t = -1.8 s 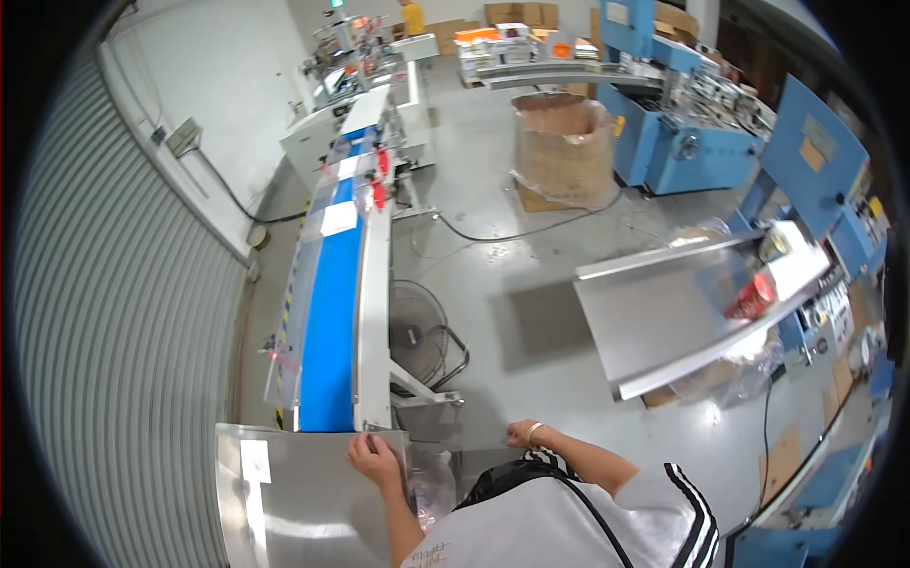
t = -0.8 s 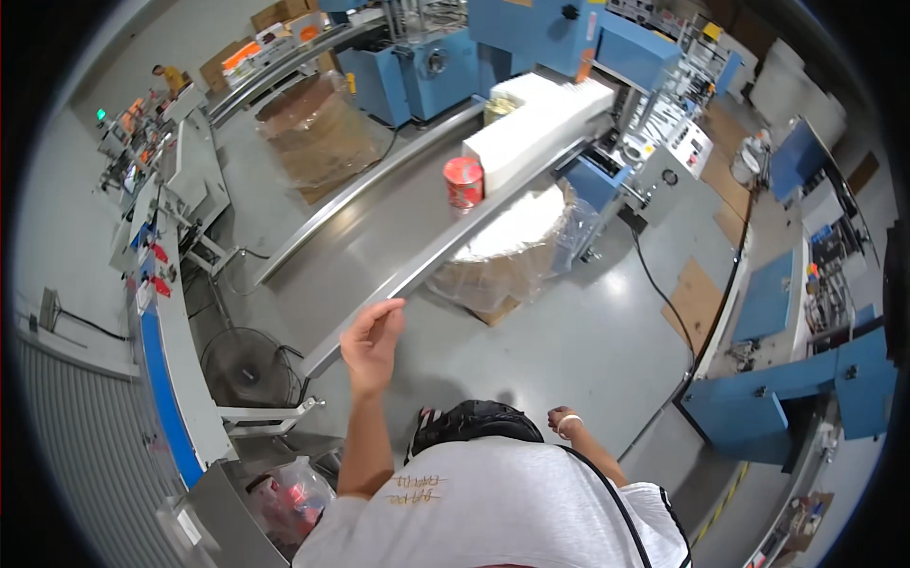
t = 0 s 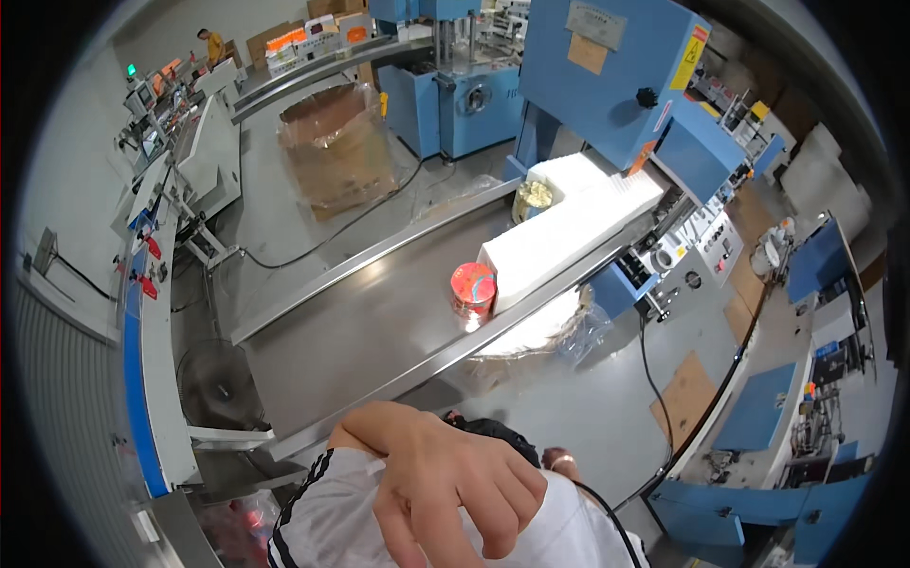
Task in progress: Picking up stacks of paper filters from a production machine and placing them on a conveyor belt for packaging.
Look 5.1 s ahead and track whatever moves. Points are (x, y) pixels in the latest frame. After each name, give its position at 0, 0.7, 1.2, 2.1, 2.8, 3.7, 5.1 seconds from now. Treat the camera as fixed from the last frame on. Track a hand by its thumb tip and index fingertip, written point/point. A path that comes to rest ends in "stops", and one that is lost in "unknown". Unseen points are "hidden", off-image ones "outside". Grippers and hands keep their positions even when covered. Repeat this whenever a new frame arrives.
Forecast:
red cylindrical can: (473, 290) (473, 290) (473, 290) (480, 296) (480, 295) (414, 269) (398, 266)
left hand: outside (575, 464)/(606, 452) (462, 319)/(441, 272) (493, 318)/(461, 275) (488, 313)/(464, 272) (415, 277)/(395, 244) (505, 307)/(459, 280)
right hand: (542, 458)/(544, 460) (518, 349)/(505, 343) (496, 302)/(489, 276) (498, 306)/(499, 297) (500, 304)/(498, 294) (503, 304)/(499, 296) (523, 211)/(520, 205)

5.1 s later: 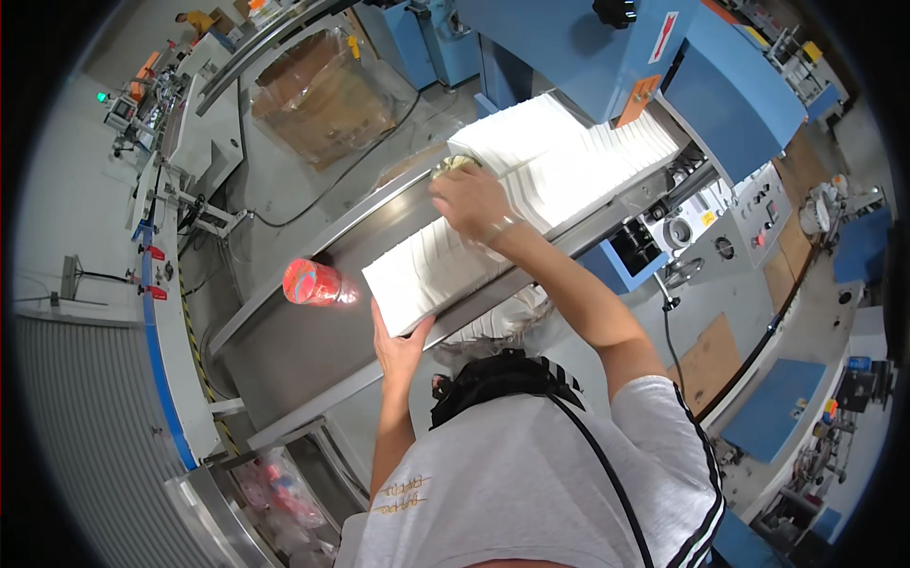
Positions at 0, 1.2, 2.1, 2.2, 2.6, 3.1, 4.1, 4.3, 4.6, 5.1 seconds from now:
long row of white paper filters: (476, 239) (496, 235) (486, 239) (486, 240) (486, 240) (484, 240) (475, 233) (479, 228) (414, 282) (263, 382)
left hand: (429, 319)/(375, 292) (417, 321)/(367, 298) (420, 320)/(369, 298) (420, 320)/(369, 299) (420, 320)/(370, 298) (419, 321)/(369, 299) (409, 281)/(391, 274) (420, 281)/(394, 268) (368, 329)/(366, 307) (253, 410)/(258, 398)
right hand: (442, 201)/(439, 192) (610, 203)/(622, 177) (613, 205)/(616, 182) (613, 206)/(615, 182) (610, 209)/(609, 185) (606, 203)/(604, 192) (570, 199)/(586, 189) (568, 207)/(573, 193) (510, 249)/(520, 245) (329, 367)/(354, 308)

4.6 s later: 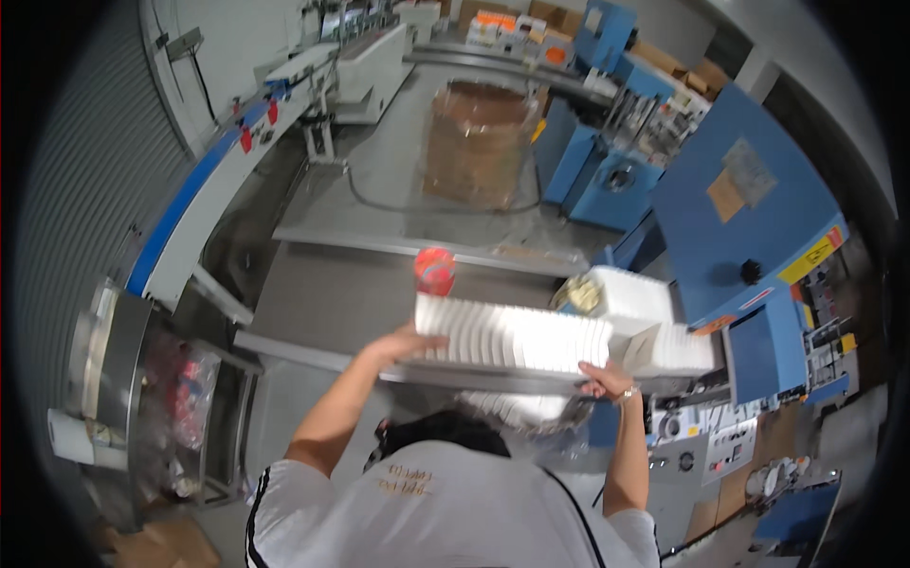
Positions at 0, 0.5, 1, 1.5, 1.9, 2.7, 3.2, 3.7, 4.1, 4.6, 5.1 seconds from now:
red cylindrical can: (435, 271) (435, 271) (435, 271) (435, 271) (435, 271) (583, 285) (603, 339) (619, 353) stops
long row of white paper filters: (513, 338) (346, 315) (347, 315) (427, 318) (448, 316) (452, 311) (458, 313) (465, 313) (452, 314) (390, 312) (399, 302)
left hand: (446, 343)/(445, 325) (264, 313)/(269, 307) (259, 312)/(264, 303) (351, 324)/(344, 308) unknown
right hand: (580, 364)/(581, 367) (396, 344)/(438, 319) (421, 304)/(433, 300) (511, 307)/(517, 303) (522, 294)/(560, 274) (566, 292)/(597, 267) (588, 330)/(614, 329) (573, 298)/(579, 307) (529, 306)/(550, 307) (499, 295)/(491, 307) (475, 310)/(486, 309)

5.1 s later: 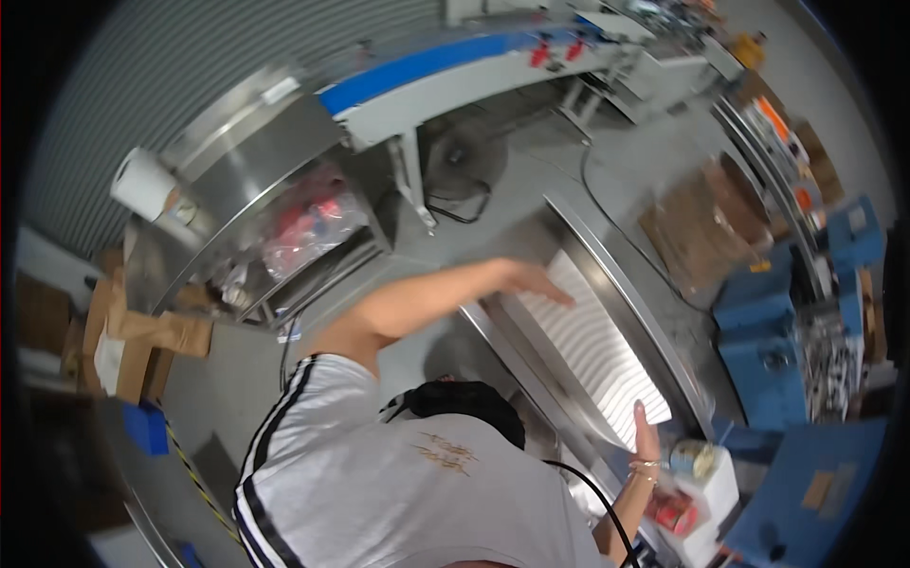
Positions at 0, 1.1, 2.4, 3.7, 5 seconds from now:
long row of white paper filters: (597, 348) (291, 165) (242, 193) (229, 194) (218, 195)
small stack of white paper filters: hidden hidden hidden (279, 107) (383, 38)
left hand: (543, 299)/(557, 289) (230, 176)/(241, 182) (298, 128)/(305, 157) (281, 148)/(280, 132) (275, 151)/(277, 138)
right hand: (639, 400)/(638, 397) (327, 132)/(337, 128) (197, 170)/(185, 170) (302, 130)/(291, 119) (295, 136)/(286, 130)

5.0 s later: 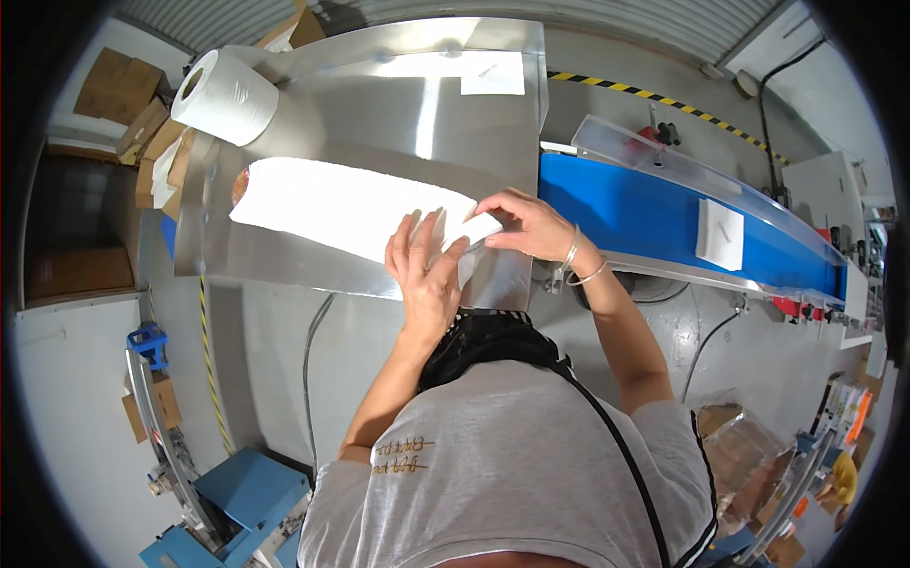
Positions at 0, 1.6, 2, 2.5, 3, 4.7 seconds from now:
small stack of white paper filters: (481, 227) (789, 257) (789, 257) (789, 257) hidden hidden
small stack of white paper filters: hidden (459, 220) (594, 201) (702, 225) (702, 225) hidden
small stack of white paper filters: hidden hidden hidden (440, 214) (619, 205) (810, 263)
left hand: (448, 259)/(461, 241) (431, 244)/(437, 225) (418, 237)/(417, 214) (421, 238)/(425, 218) (408, 233)/(412, 215) (391, 236)/(403, 217)
right hand: (492, 241)/(486, 212) (491, 232)/(485, 193) (615, 189)/(621, 193) (470, 226)/(462, 195) (617, 192)/(636, 177) (526, 203)/(546, 194)

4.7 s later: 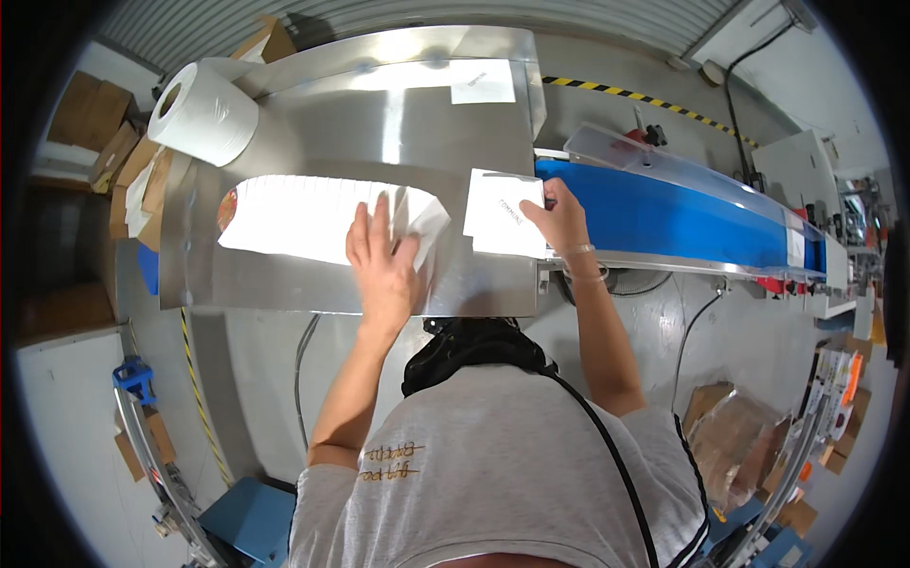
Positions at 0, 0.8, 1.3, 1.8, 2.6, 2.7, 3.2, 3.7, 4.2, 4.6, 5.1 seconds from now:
small stack of white paper filters: (506, 213) (490, 266) (508, 203) (515, 195) (463, 283) (462, 294) (452, 269) (452, 265) (493, 232) (615, 198) (700, 217)
left hand: (396, 251)/(407, 231) (389, 250)/(410, 222) (391, 247)/(411, 220) (393, 246)/(409, 222) (389, 250)/(414, 219) (387, 250)/(410, 220) (419, 254)/(420, 243) (418, 252)/(419, 243) (389, 249)/(390, 210) (398, 250)/(401, 221) (400, 253)/(407, 229)
right hand: (524, 209)/(542, 199) (508, 273)/(519, 251) (524, 188)/(541, 191) (534, 181)/(549, 184) (494, 277)/(500, 256) (495, 286)/(496, 264) (464, 264)/(469, 242) (459, 262)/(462, 238) (507, 208)/(514, 196) (617, 180)/(642, 173) (456, 225)/(451, 192)

